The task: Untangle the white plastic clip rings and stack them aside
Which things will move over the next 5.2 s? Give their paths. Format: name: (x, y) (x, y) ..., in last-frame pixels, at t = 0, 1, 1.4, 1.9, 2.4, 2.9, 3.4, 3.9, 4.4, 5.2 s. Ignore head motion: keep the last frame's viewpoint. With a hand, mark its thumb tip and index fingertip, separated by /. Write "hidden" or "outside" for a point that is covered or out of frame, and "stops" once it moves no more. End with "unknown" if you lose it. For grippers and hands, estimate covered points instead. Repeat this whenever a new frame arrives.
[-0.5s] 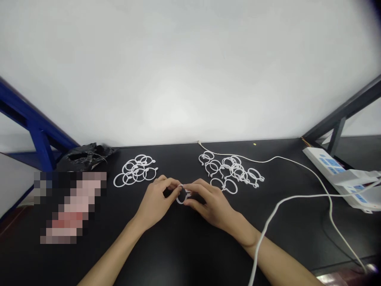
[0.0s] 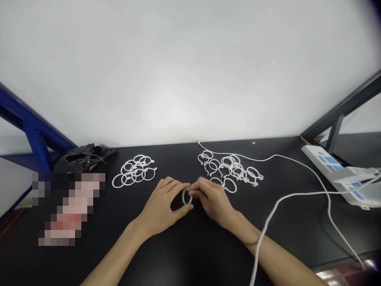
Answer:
white plastic clip ring: (187, 197) (150, 165) stops
white plastic clip ring: (230, 185) (198, 188) (185, 188) (185, 193) (187, 196) (155, 168) stops
white plastic clip ring: (216, 184) (216, 184) (216, 184) (216, 184) (216, 184) (210, 183) (199, 185) (187, 195) (186, 197) (160, 158)
left hand: (191, 203)/(191, 187) (152, 170)/(150, 159) (187, 201)/(190, 178) (188, 199)/(190, 181) (188, 202)/(192, 188) (155, 173)/(156, 157) (177, 189)/(183, 173) (191, 201)/(194, 186) (189, 201)/(194, 186) (166, 164)/(166, 152)
right hand: (192, 189)/(190, 194) (200, 188)/(191, 186) (193, 190)/(188, 189) (191, 187)/(190, 185) (189, 190)/(189, 188) (202, 182)/(206, 177) (198, 195)/(190, 188) (190, 193)/(189, 189) (189, 189)/(191, 195) (207, 172)/(206, 173)

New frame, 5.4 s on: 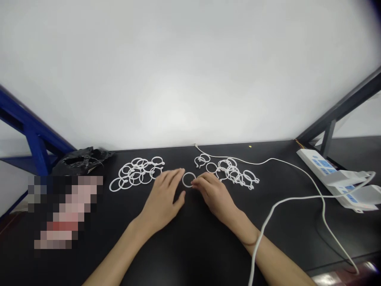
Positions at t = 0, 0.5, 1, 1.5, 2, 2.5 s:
white plastic clip ring: (189, 180) (185, 188) (187, 198) (166, 175) (145, 173) (123, 171)
tangled pair of white clip rings: (202, 160) (202, 160) (202, 160) (202, 160) (192, 172) (184, 182)
left hand: (182, 189)/(185, 171) (187, 195)/(186, 179) (192, 205)/(192, 189) (170, 178)/(169, 167) (146, 167)/(140, 156) (185, 197)/(188, 181)
right hand: (196, 185)/(192, 185) (199, 189)/(189, 191) (191, 193)/(191, 196) (194, 178)/(193, 169) (191, 185)/(185, 182) (194, 192)/(184, 192)

